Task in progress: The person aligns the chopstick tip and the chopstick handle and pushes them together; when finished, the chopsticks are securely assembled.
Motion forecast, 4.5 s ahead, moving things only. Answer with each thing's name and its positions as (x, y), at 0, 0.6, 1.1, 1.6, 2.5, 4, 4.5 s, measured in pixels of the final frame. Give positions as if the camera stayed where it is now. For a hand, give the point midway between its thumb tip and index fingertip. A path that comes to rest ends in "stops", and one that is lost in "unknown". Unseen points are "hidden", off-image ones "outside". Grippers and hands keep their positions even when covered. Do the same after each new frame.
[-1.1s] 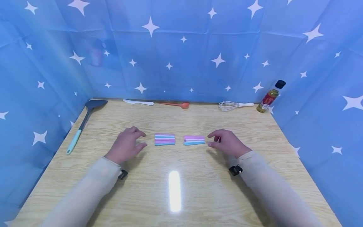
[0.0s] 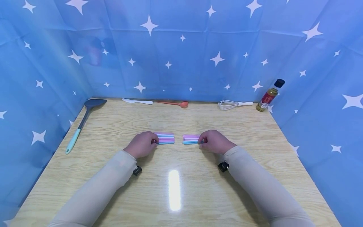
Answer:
blue chopstick handle: (165, 143) (164, 146) (165, 138) (168, 131) stops
blue chopstick tip: (193, 143) (193, 146) (191, 140) (189, 130) stops
left hand: (162, 144) (159, 147) (162, 137) (163, 132) stops
right hand: (204, 146) (205, 147) (202, 140) (199, 132) stops

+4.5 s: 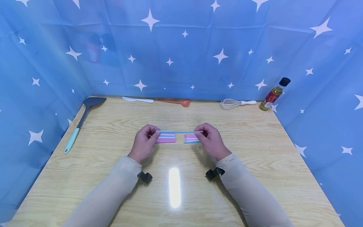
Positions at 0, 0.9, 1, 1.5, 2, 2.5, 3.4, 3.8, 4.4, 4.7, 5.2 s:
blue chopstick handle: (168, 132) (166, 132) (167, 132) (161, 130) (143, 121) (139, 125) (140, 129) stops
blue chopstick tip: (189, 132) (188, 131) (188, 131) (184, 130) (161, 117) (156, 120) stops
left hand: (163, 132) (163, 133) (163, 133) (158, 129) (139, 123) (137, 128) (151, 133) (161, 140) stops
right hand: (199, 132) (200, 132) (200, 132) (199, 131) (202, 132) (202, 132) (204, 138) (204, 142) stops

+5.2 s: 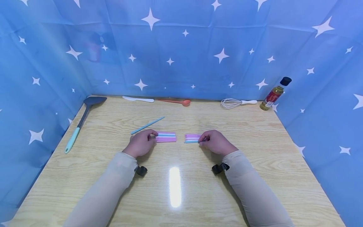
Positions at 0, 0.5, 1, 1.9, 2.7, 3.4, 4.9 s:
blue chopstick tip: (193, 142) (193, 142) (194, 142) (194, 143) (195, 143) (192, 133) (192, 132)
right hand: (204, 143) (204, 143) (205, 143) (208, 146) (208, 145) (204, 134) (204, 132)

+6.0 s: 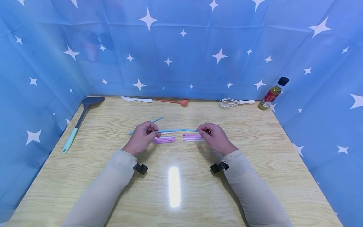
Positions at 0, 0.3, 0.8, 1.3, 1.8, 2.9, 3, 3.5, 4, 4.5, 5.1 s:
blue chopstick handle: (168, 131) (169, 130) (169, 132) (170, 131) (169, 131) (139, 125) stops
blue chopstick tip: (190, 130) (190, 130) (190, 131) (190, 131) (190, 130) (156, 119) stops
left hand: (162, 132) (162, 132) (164, 132) (165, 132) (163, 131) (134, 127) (134, 128) (156, 136) (161, 141) (160, 143) (159, 145)
right hand: (203, 131) (202, 131) (202, 132) (201, 131) (201, 130) (201, 131) (202, 132) (202, 141) (203, 141) (203, 141) (207, 142)

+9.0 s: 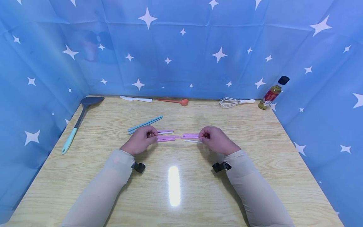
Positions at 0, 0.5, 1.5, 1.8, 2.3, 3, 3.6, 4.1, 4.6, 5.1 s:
pink chopstick handle: (167, 137) (167, 139) (167, 135) (167, 132) (166, 132) (166, 132) (146, 127) (141, 129) stops
pink chopstick tip: (190, 137) (189, 139) (188, 135) (188, 132) (187, 132) (186, 133) (165, 123) (157, 121) stops
left hand: (161, 137) (162, 138) (162, 135) (162, 133) (162, 132) (160, 132) (142, 129) (136, 134) stops
right hand: (205, 139) (205, 140) (202, 136) (202, 134) (200, 133) (199, 134) (201, 126) stops

